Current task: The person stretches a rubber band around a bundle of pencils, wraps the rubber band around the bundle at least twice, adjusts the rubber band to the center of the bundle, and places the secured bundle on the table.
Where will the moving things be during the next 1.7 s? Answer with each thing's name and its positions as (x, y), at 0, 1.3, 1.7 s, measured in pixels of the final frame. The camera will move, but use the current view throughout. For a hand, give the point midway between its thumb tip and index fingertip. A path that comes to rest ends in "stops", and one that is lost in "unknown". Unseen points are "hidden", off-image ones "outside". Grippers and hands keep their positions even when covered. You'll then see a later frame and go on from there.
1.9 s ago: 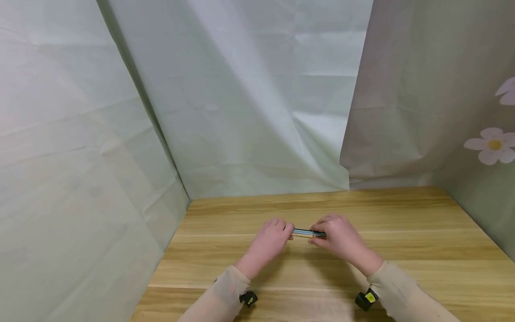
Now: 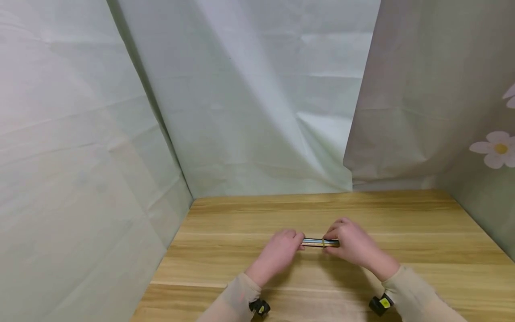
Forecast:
left hand: (294, 246) (284, 242) (287, 243)
right hand: (316, 247) (308, 243) (306, 242)

